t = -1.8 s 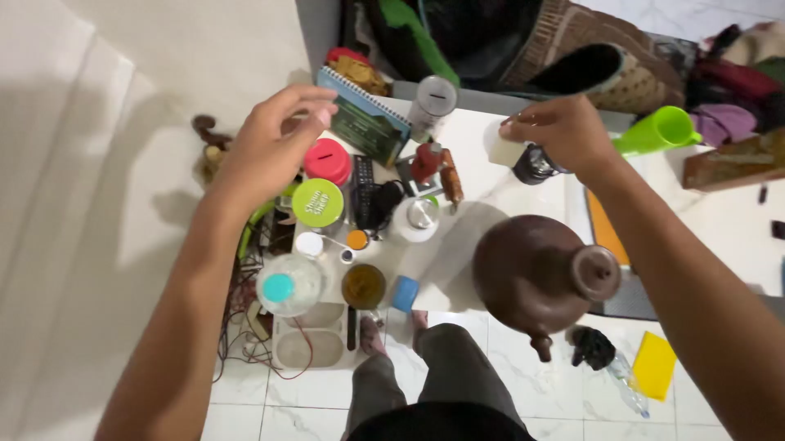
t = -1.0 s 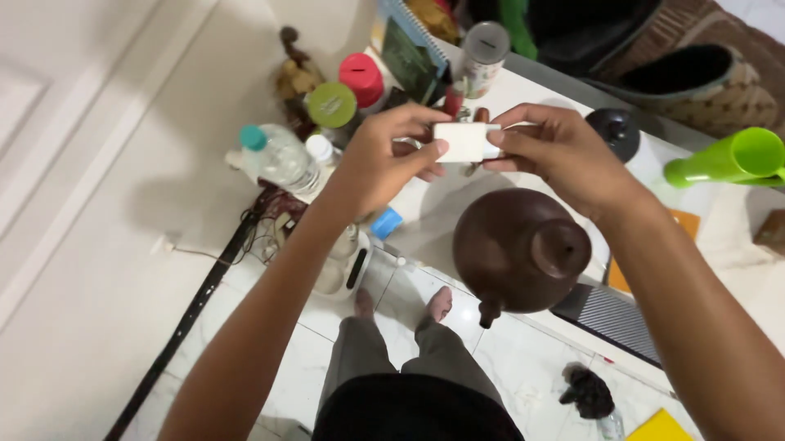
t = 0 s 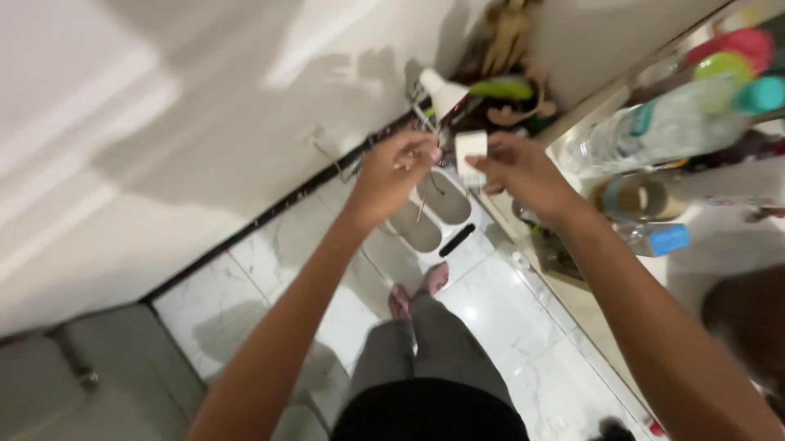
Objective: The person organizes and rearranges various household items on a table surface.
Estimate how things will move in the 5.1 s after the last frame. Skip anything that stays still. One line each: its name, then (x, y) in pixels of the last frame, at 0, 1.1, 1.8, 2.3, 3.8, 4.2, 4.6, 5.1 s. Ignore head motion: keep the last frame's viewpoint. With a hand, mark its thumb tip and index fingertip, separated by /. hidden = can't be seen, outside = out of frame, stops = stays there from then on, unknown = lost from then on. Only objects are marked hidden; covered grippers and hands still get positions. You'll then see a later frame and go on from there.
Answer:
white charger plug: (471, 157) (469, 181) (460, 175) (457, 174) hidden hidden hidden hidden
left hand: (435, 156)/(433, 139) (451, 168)/(448, 151) (449, 166)/(450, 169) (449, 165)/(451, 167) (557, 143)/(566, 147) (703, 162)/(696, 163) outside outside
right hand: (471, 159)/(469, 153) (468, 182)/(474, 183) (457, 179)/(463, 173) (454, 178)/(462, 173) (764, 270)/(717, 261) outside outside (782, 168)/outside

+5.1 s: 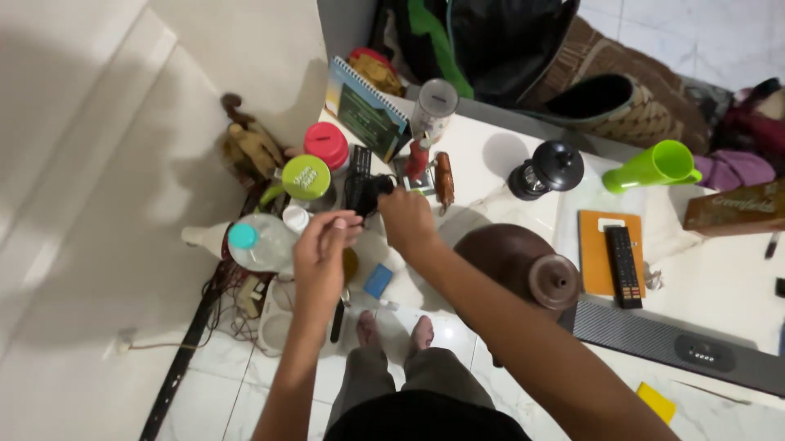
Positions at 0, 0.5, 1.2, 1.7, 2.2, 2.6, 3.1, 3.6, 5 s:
white Google bottle: (400, 217) (406, 227) (499, 114) (498, 121) (508, 111) (508, 111) (492, 113) (492, 102) (493, 104)
spiral desk calendar: (367, 110) (367, 110) (367, 110) (375, 106) (363, 111) (374, 111) (373, 89) (377, 95) (377, 95)
black French press: (546, 170) (546, 170) (546, 170) (546, 170) (546, 170) (546, 170) (546, 170) (546, 170) (538, 129)
left hand: (338, 218)/(348, 212) (355, 177)/(367, 176) (400, 106)/(400, 103) (387, 90)/(404, 82) (380, 83)/(381, 90) (395, 81)/(400, 85) (417, 66)/(432, 37) (424, 108)/(433, 88) (437, 153)/(428, 122)
right hand: (398, 223)/(392, 211) (419, 241)/(420, 202) (511, 118)/(508, 80) (497, 122)/(499, 85) (440, 124)/(433, 75) (438, 120)/(435, 72) (501, 124)/(502, 87) (499, 108)/(501, 73) (544, 142)/(572, 87)

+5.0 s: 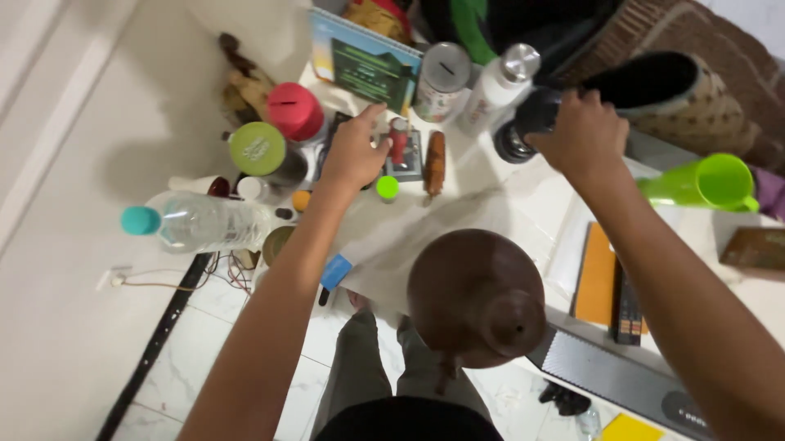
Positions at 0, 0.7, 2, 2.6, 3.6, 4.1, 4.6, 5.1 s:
black French press: (530, 125) (499, 132) stops
red figurine on grey base: (400, 149) (381, 148) (335, 249) (348, 293) (356, 296) (365, 279) (344, 287) (344, 287)
small blue box: (335, 271) (335, 271) (335, 271) (335, 271) (355, 234) (354, 235) (294, 259) (313, 240)
small green-capped bottle: (386, 187) (386, 187) (386, 187) (386, 187) (386, 187) (386, 187) (342, 204) (309, 208)
left hand: (391, 143)/(384, 105) (305, 144)/(309, 130) (318, 288)/(328, 228) (283, 269)/(298, 246) (346, 222)/(358, 224) (344, 223)/(355, 224) (265, 243)/(277, 228) (276, 272)/(235, 237)
right hand: (527, 146)/(576, 78) (375, 127)/(379, 113) (317, 341)/(312, 258) (327, 312)/(362, 292) (337, 312)/(365, 295) (367, 292)/(383, 277) (324, 230)/(350, 211) (332, 245)/(333, 221)

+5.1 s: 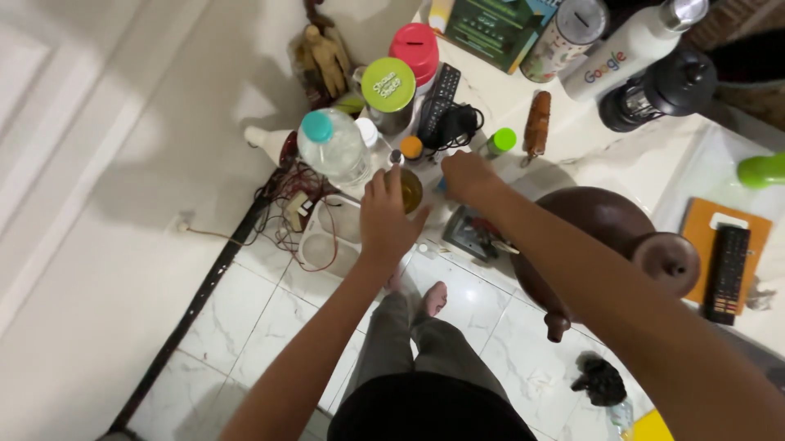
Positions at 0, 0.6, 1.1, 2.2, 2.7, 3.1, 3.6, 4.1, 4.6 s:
short black remote: (439, 100) (439, 100) (439, 100) (443, 104) (460, 115) (464, 112) (455, 119) (455, 112) (460, 105)
black adapter with cable: (460, 124) (460, 124) (460, 124) (460, 124) (460, 124) (460, 124) (460, 124) (477, 120) (485, 93)
left hand: (427, 204)/(396, 162) (424, 224)/(409, 171) (421, 222)/(403, 167) (444, 178)/(433, 153) (443, 171)/(432, 152) (440, 174)/(430, 153) (443, 172)/(435, 154) (445, 171)/(439, 151) (447, 171)/(442, 149)
right hand: (449, 196)/(451, 173) (429, 163)/(433, 140) (429, 154)/(433, 143) (457, 115)/(437, 107) (449, 110)/(419, 108) (438, 114)/(429, 113) (484, 89)/(470, 89) (482, 128)/(485, 106) (492, 89)/(483, 74)

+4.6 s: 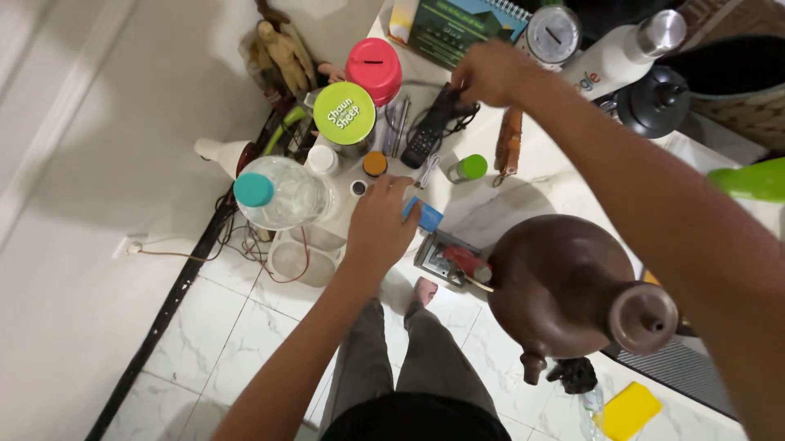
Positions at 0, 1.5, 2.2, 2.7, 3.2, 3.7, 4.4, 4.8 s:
small green-capped bottle: (467, 168) (466, 172) (445, 173) stops
brown leather key case: (508, 142) (508, 142) (508, 142) (492, 156) (460, 190) stops
left hand: (417, 205)/(412, 181) (425, 184)/(424, 175) (422, 175)/(421, 172) (422, 170)/(418, 161) (423, 159)/(427, 146) (454, 161)/(465, 146) (653, 334)/(669, 318) (710, 437)/(700, 425)
right hand: (464, 106)/(454, 90) (462, 182)/(461, 161) (497, 173)/(498, 148) (486, 174)/(483, 148) (467, 203)/(448, 195) (589, 140)/(578, 119) outside/(742, 403) outside

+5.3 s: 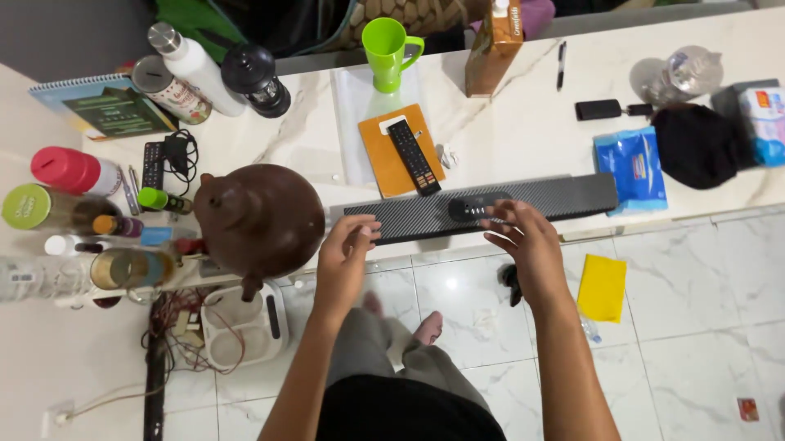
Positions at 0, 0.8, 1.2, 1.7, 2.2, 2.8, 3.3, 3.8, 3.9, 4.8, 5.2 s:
tall green plastic mug: (386, 53) (386, 53) (415, 47) (474, 58) (480, 65) stops
orange notebook: (400, 151) (400, 151) (416, 144) (414, 144) (407, 114) (408, 116) (409, 103) (409, 117) (407, 116) (397, 123) (398, 122)
long black remote with colored buttons: (413, 157) (413, 157) (428, 152) (423, 154) (416, 122) (414, 129) (416, 115) (413, 127) (411, 127) (403, 132) (404, 131)
clear plastic document sleeve: (378, 126) (398, 136) (400, 131) (403, 140) (403, 123) (403, 137) (404, 138) (404, 139) stops
left hand: (367, 228)/(373, 221) (398, 164)/(382, 162) (404, 169)/(385, 165) (392, 161)/(384, 159) (385, 138)/(373, 131) (375, 141)/(365, 141) (368, 132)/(362, 138) (375, 147)/(364, 148) (372, 145)/(362, 147) (360, 138)/(360, 149) (372, 139)/(364, 147)
right hand: (521, 206)/(499, 205) (442, 95)/(458, 69) (431, 69)/(433, 83) (473, 79)/(474, 94) (448, 134)/(456, 139) (410, 151)/(435, 148) (420, 139)/(433, 127) (441, 145)/(448, 138) (438, 144)/(445, 134) (460, 149)/(468, 144) (454, 161)/(456, 155)

